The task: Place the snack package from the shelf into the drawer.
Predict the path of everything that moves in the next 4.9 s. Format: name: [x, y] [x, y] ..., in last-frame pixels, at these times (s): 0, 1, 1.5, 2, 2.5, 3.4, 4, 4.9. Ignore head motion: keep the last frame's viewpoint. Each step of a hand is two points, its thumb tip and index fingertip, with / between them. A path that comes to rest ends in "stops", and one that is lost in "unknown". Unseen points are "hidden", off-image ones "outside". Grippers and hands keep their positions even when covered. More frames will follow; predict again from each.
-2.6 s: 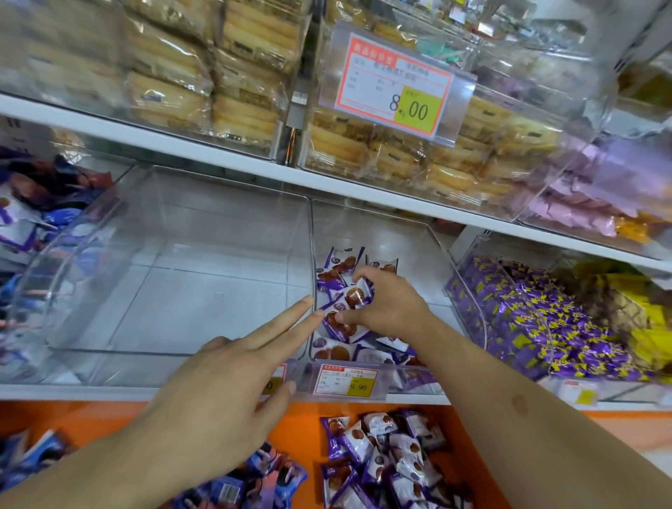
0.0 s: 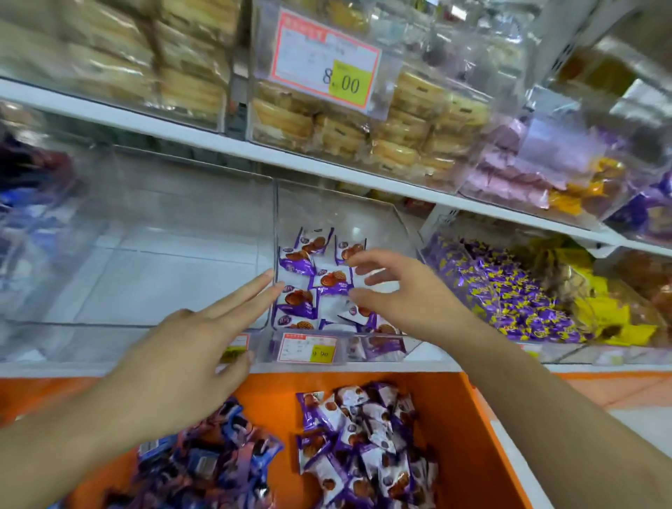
handful of purple-white snack packets: [310, 298] [306, 295] [409, 279] [411, 420] [371, 402] stops
pair of purple-white snack packets: hidden hidden [358, 327] [358, 327] [358, 327] [350, 332] [356, 309] [394, 429]
right hand: [349, 291]/[347, 264] [297, 323]/[292, 279] [396, 316]/[400, 271] [410, 465]/[407, 401] [395, 325]/[385, 302] [342, 330]/[335, 317] [366, 302]/[360, 293] [404, 386]/[396, 371]

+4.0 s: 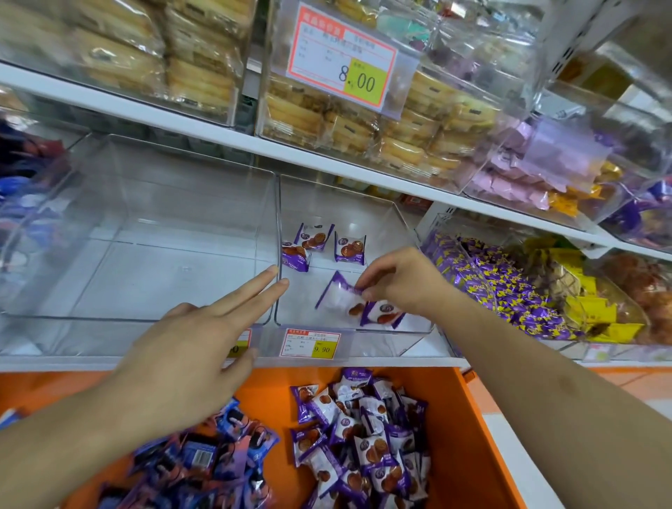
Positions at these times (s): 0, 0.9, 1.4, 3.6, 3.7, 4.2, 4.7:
pair of purple-white snack packets: [357, 304] [393, 423] hidden hidden hidden hidden hidden
three purple-white snack packets: [318, 245] [318, 245] [313, 243] [337, 426] [337, 426] hidden hidden
left hand: [259, 351]/[290, 278] [268, 362]/[292, 293] [250, 343]/[280, 279] [216, 367]/[247, 264] [174, 374]/[209, 277] outside outside
right hand: [366, 297]/[360, 289] [403, 381]/[395, 366] [301, 265]/[327, 218] [374, 443]/[367, 367] [333, 450]/[325, 363] outside outside

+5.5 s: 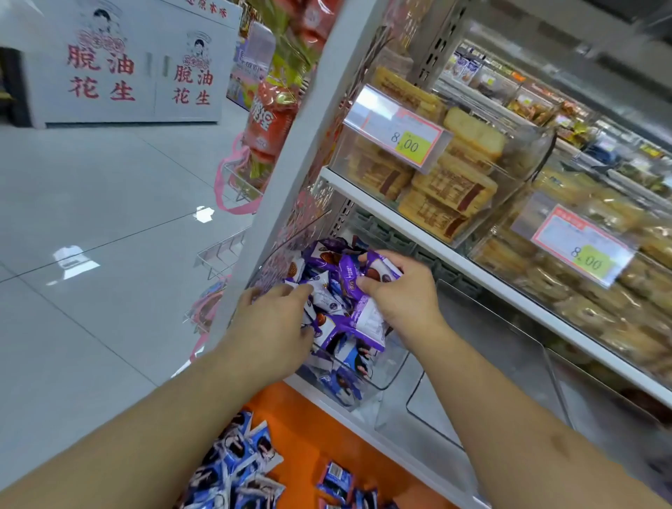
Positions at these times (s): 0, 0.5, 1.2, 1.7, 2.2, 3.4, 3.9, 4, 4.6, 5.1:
bunch of purple-white snack packets: [365, 294] [453, 402] outside outside hidden hidden hidden hidden hidden hidden
two white-purple snack packets: hidden hidden hidden hidden [338, 303] [356, 277] [450, 427] [471, 483] outside outside
white-purple cookie packet: hidden hidden hidden hidden [317, 322] [319, 297] [376, 389] [417, 436] outside outside
left hand: [313, 321]/[314, 276] [423, 384]/[409, 336] outside outside [300, 347]/[308, 291] [307, 316]/[306, 271] [401, 401]/[385, 401] [445, 454]/[429, 441] outside outside
right hand: [355, 280]/[361, 257] [440, 381]/[447, 350] outside outside [441, 408]/[438, 378] [345, 299]/[351, 260] [450, 451]/[447, 405] outside/[469, 467] outside outside

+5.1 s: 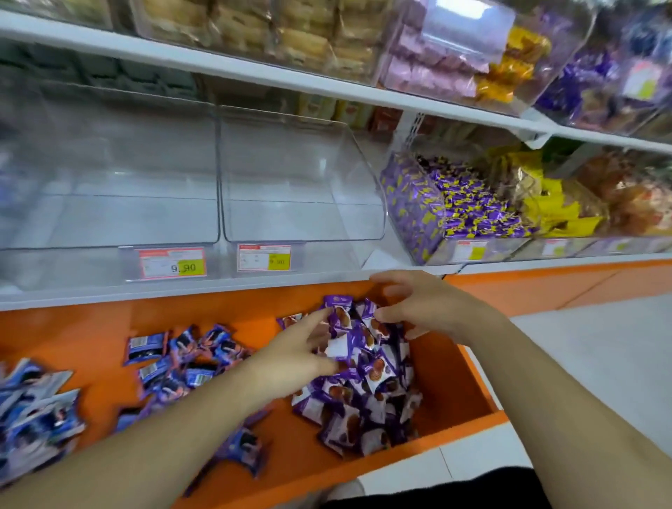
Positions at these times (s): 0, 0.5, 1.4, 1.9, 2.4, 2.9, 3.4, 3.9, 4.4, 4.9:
bunch of blue-pink snack packets: outside outside outside outside outside outside [96, 345] [61, 363] hidden hidden
left hand: [336, 371]/[329, 307] [16, 338]/[40, 292] outside outside outside outside [84, 364]/[82, 305] [49, 314]/[58, 271] outside outside
right hand: [373, 312]/[368, 273] [243, 321]/[228, 292] outside outside outside outside [160, 322]/[144, 282] [177, 300]/[158, 281] outside outside

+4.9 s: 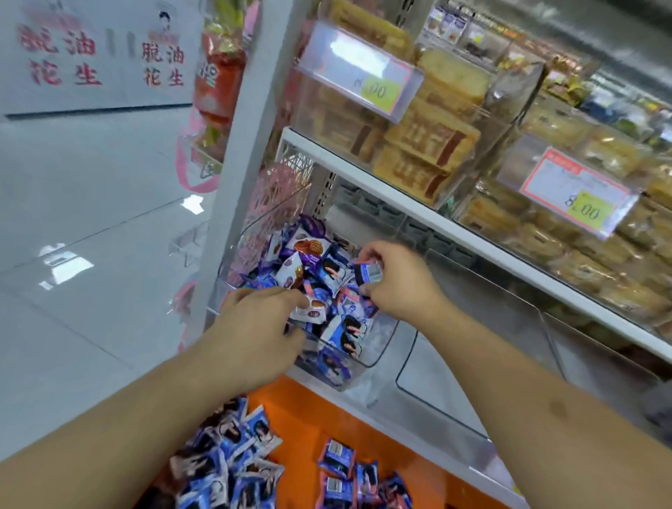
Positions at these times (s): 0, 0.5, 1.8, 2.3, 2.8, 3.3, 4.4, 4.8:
blue-pink snack packet: [368, 273] outside outside hidden hidden hidden hidden hidden
white-purple cookie packet: [309, 311] [332, 328] [520, 447] outside outside hidden hidden hidden
small bunch of purple-white cookie packets: [308, 247] [308, 247] [308, 247] [308, 247] [308, 247] [308, 247] [317, 250] [360, 285]
left hand: [299, 321]/[311, 295] [349, 348]/[361, 314] [507, 469]/[518, 423] outside outside [284, 336]/[279, 279] [262, 314]/[265, 273] [320, 315]/[325, 253]
right hand: [364, 291]/[361, 266] outside/[454, 478] outside/[567, 459] outside outside [381, 329]/[385, 273] [304, 259]/[302, 240] [349, 318]/[369, 239]

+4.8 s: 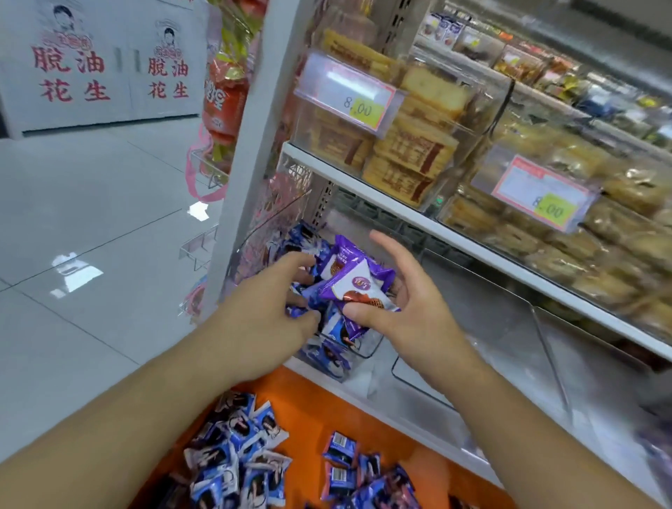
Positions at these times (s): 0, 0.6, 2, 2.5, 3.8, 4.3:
small bunch of purple-white cookie packets: [357, 283] outside hidden hidden hidden hidden
white-purple cookie packet: hidden hidden [275, 269] [275, 269] [332, 322] [379, 374]
blue snack packet: hidden hidden [267, 281] [282, 262] [421, 344] outside
left hand: [319, 310]/[323, 254] outside [247, 320]/[259, 279] [251, 319]/[263, 280] [349, 333]/[344, 301] [417, 410]/[415, 370]
right hand: [345, 313]/[362, 241] outside [265, 297]/[273, 232] [262, 285]/[268, 254] [392, 361]/[415, 309] outside/[436, 498]

